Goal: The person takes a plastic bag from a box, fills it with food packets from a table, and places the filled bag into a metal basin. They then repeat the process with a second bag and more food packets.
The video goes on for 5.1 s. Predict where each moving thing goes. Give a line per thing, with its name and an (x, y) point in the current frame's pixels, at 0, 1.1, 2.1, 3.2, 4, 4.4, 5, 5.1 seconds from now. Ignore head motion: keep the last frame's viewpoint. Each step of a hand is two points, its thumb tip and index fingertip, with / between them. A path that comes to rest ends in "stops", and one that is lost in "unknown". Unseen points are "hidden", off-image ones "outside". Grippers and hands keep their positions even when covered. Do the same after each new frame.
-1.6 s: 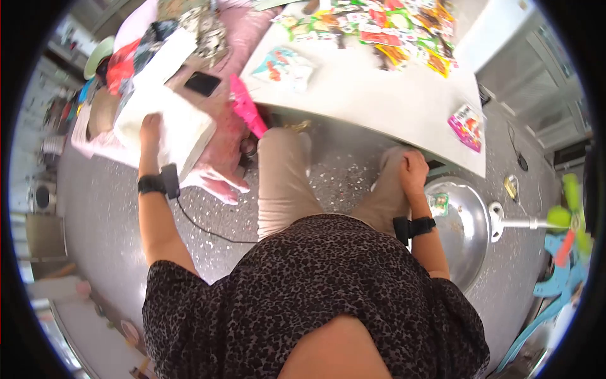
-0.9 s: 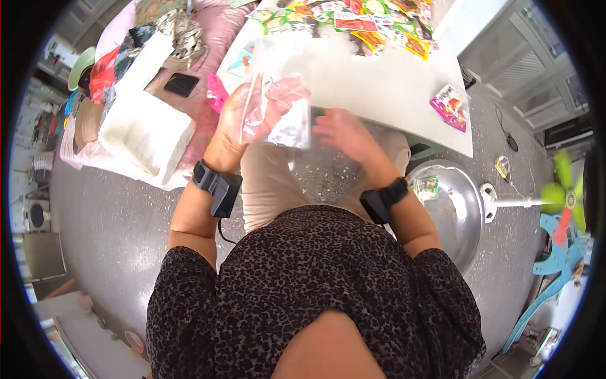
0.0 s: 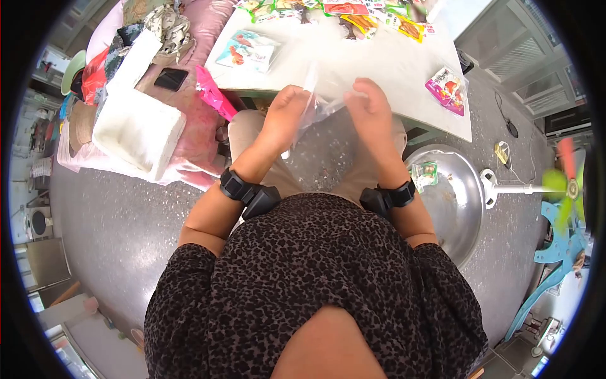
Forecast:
clear plastic zip bag: (317, 116) (315, 125) (310, 101) (295, 51) stops
clear packet of dark meat: (348, 29) (348, 29) (348, 29) (347, 23) (349, 60) (348, 65) (361, 87) (369, 81)
left hand: (306, 94)/(311, 99) (322, 100)/(325, 107) (337, 114)/(333, 98) (320, 74)/(318, 73) (321, 72)/(318, 72) (321, 72)/(318, 72) (322, 70)/(319, 71) (325, 68)/(321, 70)
right hand: (349, 92)/(356, 89) (335, 106)/(331, 106) (338, 96)/(334, 102) (344, 38)/(349, 32) (354, 46)/(358, 34) (349, 49)/(350, 38) (393, 80)/(393, 74) (404, 82)/(406, 77)

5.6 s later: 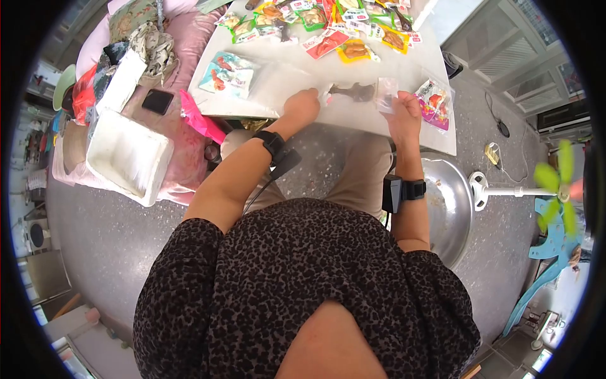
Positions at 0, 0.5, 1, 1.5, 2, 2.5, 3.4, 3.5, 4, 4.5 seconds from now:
clear packet of dark meat: (356, 92) (348, 97) (341, 101) (296, 83) (289, 77) (274, 68) (289, 77) stops
clear packet of dark meat: (284, 32) (284, 32) (284, 32) (284, 32) (284, 32) (278, 26) (347, 78) (347, 78) (346, 87) (365, 93)
left hand: (313, 98)/(312, 99) (311, 92)/(311, 92) (325, 100)/(321, 100) (327, 100)/(325, 98) (313, 104)/(313, 101) stops
right hand: (395, 99)/(398, 93) (384, 112)/(386, 106) (370, 114)/(372, 110) (328, 106)/(323, 101) (313, 52)/(316, 48) (273, 39)/(282, 31) (340, 96)/(337, 100) (348, 102)/(348, 105) (367, 76)/(379, 70) (390, 89)/(387, 87)

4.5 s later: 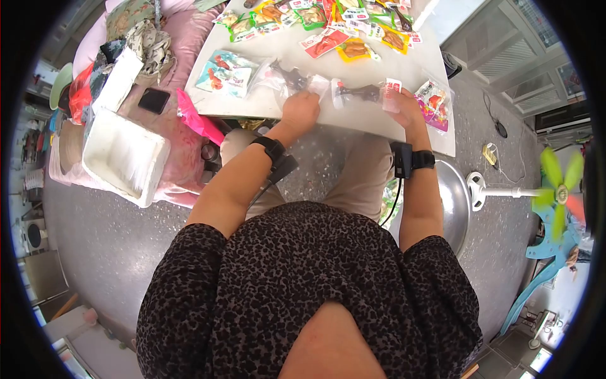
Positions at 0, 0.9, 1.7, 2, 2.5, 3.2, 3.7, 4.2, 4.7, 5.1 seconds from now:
clear plastic zip bag: (289, 82) (289, 82) (294, 86) (304, 95) (300, 86) (290, 87) stops
clear packet of dark meat: (292, 79) (292, 79) (294, 83) (297, 91) hidden hidden hidden hidden hidden hidden
clear packet of dark meat: (365, 93) (361, 98) (359, 115) (348, 119) (306, 90) hidden hidden hidden hidden hidden
clear packet of dark meat: hidden hidden hidden hidden hidden hidden hidden (293, 2) (272, 11) (299, 17)
green snack packet: (312, 16) (312, 16) (312, 16) (312, 16) (312, 16) (312, 16) (312, 16) (312, 16) (313, 23) (315, 29)
left hand: (316, 105)/(314, 103) (318, 105)/(328, 94) (330, 94)/(327, 92) (344, 106)/(340, 105) (339, 108)/(334, 104) (327, 117)/(325, 115) stops
right hand: (391, 90)/(387, 87) (391, 111)/(390, 104) (381, 113)/(378, 110) (354, 108)/(351, 103) (341, 106)/(339, 105) (342, 51)/(345, 46) (359, 45)/(359, 40) (298, 7)/(300, 1) (283, 10)/(286, 8) (323, 12)/(323, 12)

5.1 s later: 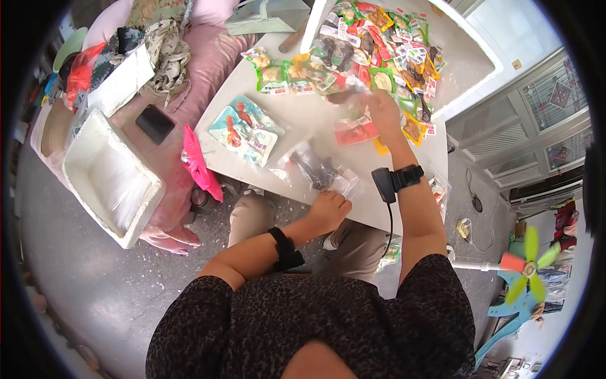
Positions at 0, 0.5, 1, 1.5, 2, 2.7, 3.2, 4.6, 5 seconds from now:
clear plastic zip bag: (312, 171) (317, 173) (321, 174) (325, 180) (333, 188) (336, 192) (340, 198) (410, 288) (402, 301)
clear packet of dark meat: (346, 96) (398, 187) (383, 177) (395, 201) (373, 213) (343, 193) hidden hidden hidden
green snack packet: (352, 110) (343, 125) stops
left hand: (343, 212)/(344, 208) (345, 208)/(345, 206) (345, 207)/(344, 206) (352, 205)/(350, 203) (360, 214)/(358, 212) (361, 223)/(362, 218) (334, 233)/(348, 221) (380, 263)/(385, 252) (329, 249)/(328, 243)
right hand: (372, 99)/(371, 99) (384, 191)/(387, 186) (405, 186)/(411, 185) (413, 216)/(413, 209) (389, 221)/(387, 214) (353, 207)/(350, 202) (372, 221)/(369, 215) (427, 289)/(425, 287) (405, 303)/(403, 304)

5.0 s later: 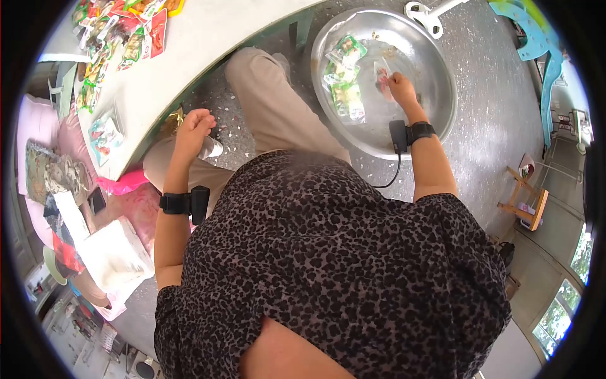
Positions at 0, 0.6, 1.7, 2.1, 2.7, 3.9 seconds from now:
clear plastic zip bag: (383, 80) (404, 114) (393, 116) (379, 112) hidden hidden
left hand: (208, 118)/(208, 113) (208, 139)/(210, 138) (214, 138)/(216, 137) (214, 141)/(215, 139) (197, 140)/(195, 135) (114, 256)/(108, 261)
right hand: (389, 79)/(391, 82) (406, 115)/(408, 115) (393, 119)/(398, 117) (393, 114)/(393, 111) (361, 65)/(361, 60) (234, 71)/(227, 64)

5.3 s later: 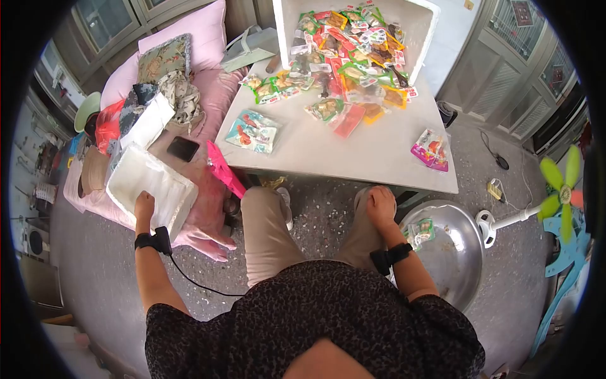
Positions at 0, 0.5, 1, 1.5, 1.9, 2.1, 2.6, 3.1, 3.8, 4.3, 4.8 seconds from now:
clear plastic zip bag: hidden (145, 180) (251, 175) (306, 201) (302, 187) (294, 186) (302, 196) (299, 201) (302, 203) (298, 191) (303, 186)
left hand: (148, 195)/(148, 197) (137, 179)/(139, 179) (258, 179)/(263, 178) (308, 193)/(307, 193) (320, 188)/(315, 180) (322, 189)/(321, 185) (324, 195)/(324, 194) (329, 197)/(327, 197) (320, 190)/(323, 194) (321, 182)/(317, 187) (320, 177)/(319, 183)
right hand: (372, 197)/(372, 195) (370, 197)/(369, 194) (330, 188)/(326, 182) (316, 198)/(312, 190) (324, 185)/(320, 184) (328, 182)/(321, 183) (326, 185)/(319, 185) (327, 189)/(320, 191) (323, 199)/(316, 192) (326, 187)/(324, 173) (325, 179)/(322, 170)

